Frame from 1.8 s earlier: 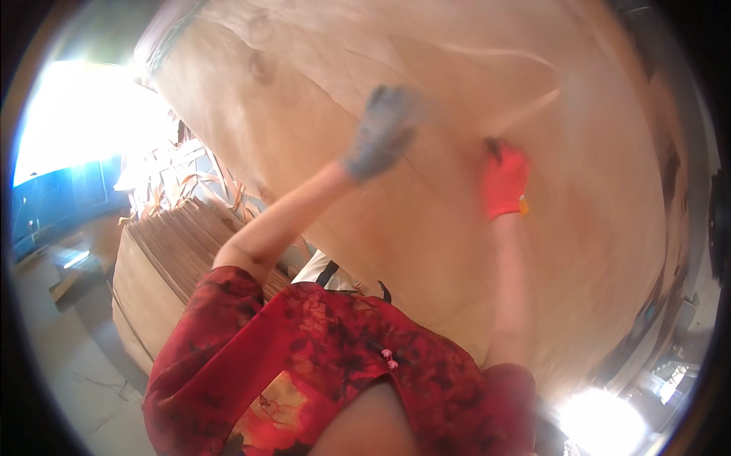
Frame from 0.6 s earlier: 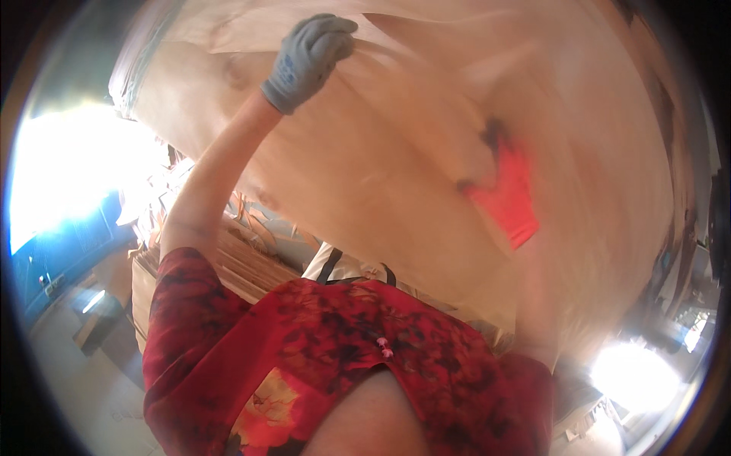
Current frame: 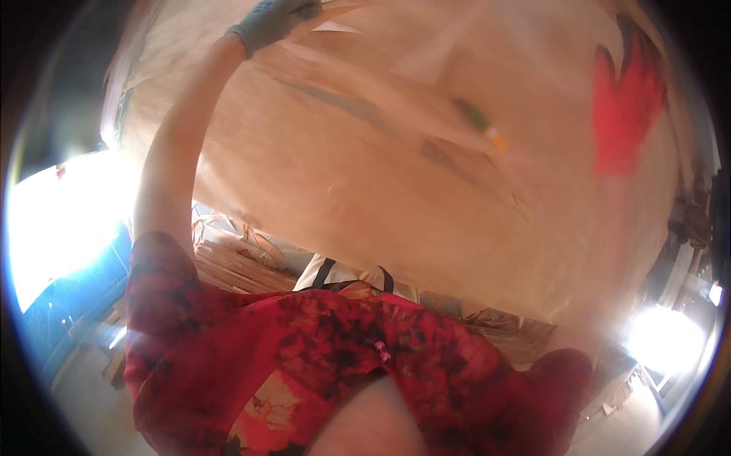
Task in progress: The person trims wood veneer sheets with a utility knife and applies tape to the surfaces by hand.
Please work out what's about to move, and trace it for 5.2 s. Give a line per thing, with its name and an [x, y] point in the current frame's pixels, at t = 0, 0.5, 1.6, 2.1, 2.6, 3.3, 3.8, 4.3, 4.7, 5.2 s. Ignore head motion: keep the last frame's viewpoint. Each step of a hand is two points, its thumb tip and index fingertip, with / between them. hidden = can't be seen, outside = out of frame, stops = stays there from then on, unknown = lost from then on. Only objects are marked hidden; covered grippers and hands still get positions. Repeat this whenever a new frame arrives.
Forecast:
green and yellow utility knife: [481, 124] [481, 124] [481, 124] [481, 124] [481, 124] [449, 92] [465, 171] [431, 169] [514, 189] [531, 190]
pointed piece of wood veneer: [405, 57] [408, 80] [402, 76] [419, 60] [418, 58] [408, 45] [411, 42] [423, 33] [393, 30] [393, 30]
left hand: [317, 15]/[314, 12] [316, 37]/[316, 34] [264, 45]/[263, 23] [278, 5]/outside [329, 57]/[341, 30] [364, 62]/[373, 49] [363, 9]/[368, 5] unknown
right hand: [595, 49]/[610, 25] [393, 164]/[390, 139] [417, 188]/[421, 161] [426, 191]/[431, 163] [423, 188]/[426, 162] [456, 102]/[457, 87] [457, 178]/[466, 154] [433, 185]/[442, 157] [504, 195]/[525, 175] [528, 195]/[539, 174]

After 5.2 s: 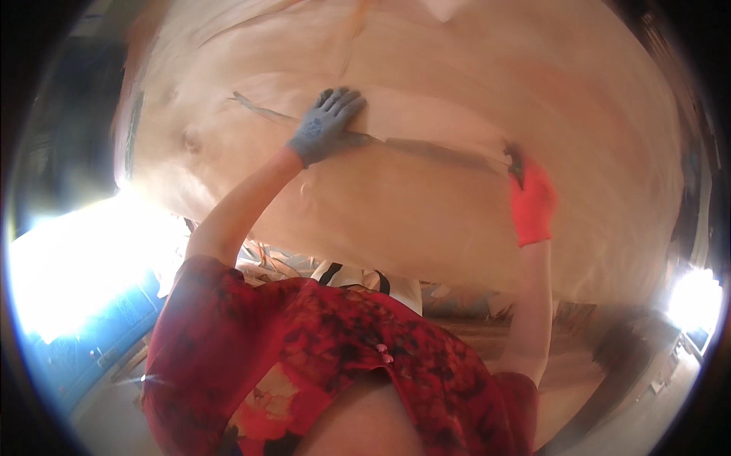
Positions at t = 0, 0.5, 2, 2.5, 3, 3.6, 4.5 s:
green and yellow utility knife: [516, 168] [594, 257] [521, 167] [532, 163] [509, 164] [438, 151] [450, 138]
left hand: [363, 130]/[363, 100] [328, 109]/[342, 97] [351, 139]/[353, 105] [349, 137]/[352, 104] [356, 135]/[354, 100] [333, 118]/[313, 92] [343, 129]/[324, 100]
right hand: [515, 174]/[521, 149] [590, 253]/[602, 238] [511, 161]/[522, 150] [523, 157]/[534, 145] [499, 162]/[506, 149] [442, 160]/[441, 139] [437, 143]/[450, 116]

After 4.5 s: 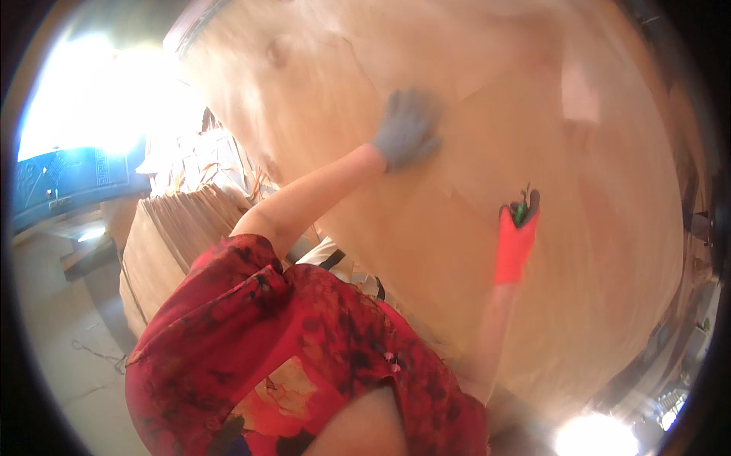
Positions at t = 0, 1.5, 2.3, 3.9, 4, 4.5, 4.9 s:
green and yellow utility knife: [521, 212] [515, 196] stops
left hand: [438, 139]/[439, 103] [441, 111]/[456, 91] [230, 209]/[232, 204] outside outside outside outside
right hand: [506, 208]/[529, 192] [463, 303]/[470, 298] [347, 158]/[351, 131] [189, 60]/[207, 49] [186, 58]/[205, 47] [185, 27]/[202, 13] outside

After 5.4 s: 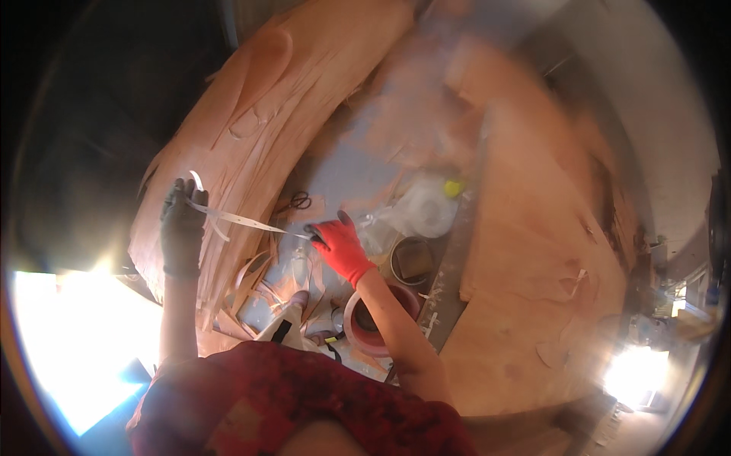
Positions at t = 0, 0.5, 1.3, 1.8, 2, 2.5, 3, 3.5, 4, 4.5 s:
strip of white tape: [244, 221] [258, 228] [425, 287] [450, 281] [448, 284] [323, 245] [382, 247] [412, 261] [382, 310] [384, 415]
left hand: [183, 197]/[186, 180] [244, 197]/[252, 180] [376, 295]/[374, 295] [390, 268]/[384, 265] [392, 268]/[382, 263] [247, 221]/[243, 220] [338, 226]/[337, 226] [396, 228]/[416, 226] [392, 265]/[412, 264] [374, 402]/[365, 399]
right hand: [313, 246]/[311, 226] [363, 260]/[354, 239] [482, 275]/[476, 262] [418, 287]/[430, 271] [390, 288]/[399, 272] [387, 286]/[399, 270] [347, 275]/[342, 267] [405, 284]/[408, 288] [353, 359]/[346, 357] [379, 433]/[375, 437]

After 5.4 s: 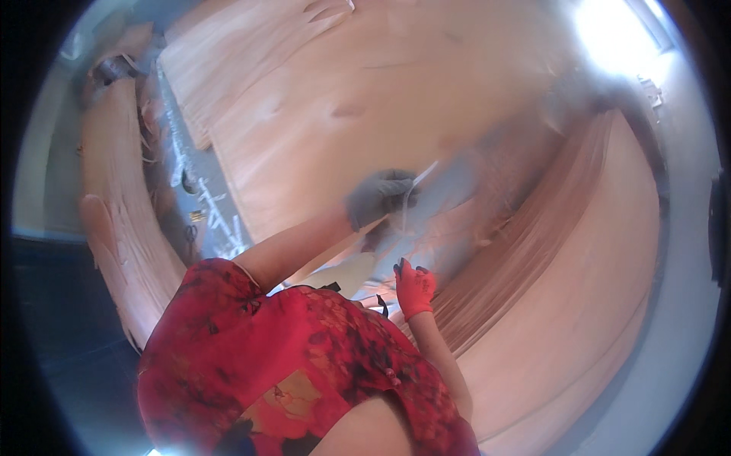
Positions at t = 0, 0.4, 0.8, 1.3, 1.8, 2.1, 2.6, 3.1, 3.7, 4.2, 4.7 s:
strip of white tape: [407, 203] [425, 143] [441, 115] [421, 114] [413, 113] [407, 113] [397, 114] [400, 120] [405, 126] [417, 107] [408, 106]
left hand: [408, 183]/[415, 178] [423, 136]/[423, 129] [438, 116]/[434, 113] [417, 104]/[418, 110] [396, 92]/[398, 95] [385, 93]/[388, 96] [370, 82]/[372, 85] [379, 83]/[381, 89] [375, 102]/[379, 108] [392, 82]/[398, 86] [393, 75]/[396, 78]
right hand: [397, 272]/[403, 264] [458, 201]/[458, 188] [446, 109]/[440, 104] [397, 59]/[388, 49] [390, 78]/[377, 70] [393, 77]/[379, 70] [390, 77]/[371, 66] [384, 76]/[367, 85] [382, 82]/[360, 73] [389, 65]/[375, 62] [382, 63]/[365, 51]

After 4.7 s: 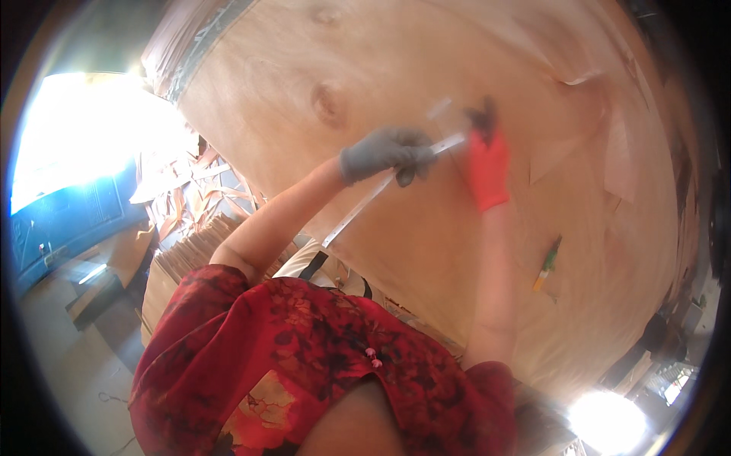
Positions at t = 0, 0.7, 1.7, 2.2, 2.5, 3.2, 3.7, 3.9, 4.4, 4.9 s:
green and yellow utility knife: [547, 263] [547, 263] [547, 263] [543, 262] [541, 263] [571, 309] [567, 312] stops
strip of white tape: [380, 187] [396, 240] [484, 287] [441, 262] [433, 269] [430, 271] [443, 265] stops
left hand: [426, 151]/[429, 158] [410, 222]/[413, 235] [481, 293]/[474, 294] [484, 233]/[482, 223] [485, 236]/[486, 224] [481, 234]/[490, 214] [481, 232]/[479, 225] stops
right hand: [469, 132]/[484, 99] [421, 237]/[448, 168] [514, 304]/[532, 288] [524, 276]/[545, 267] [528, 273]/[549, 261] [565, 315]/[576, 309] [559, 309]/[576, 302] [528, 289]/[545, 275] [521, 285]/[538, 272] [522, 241]/[546, 223]

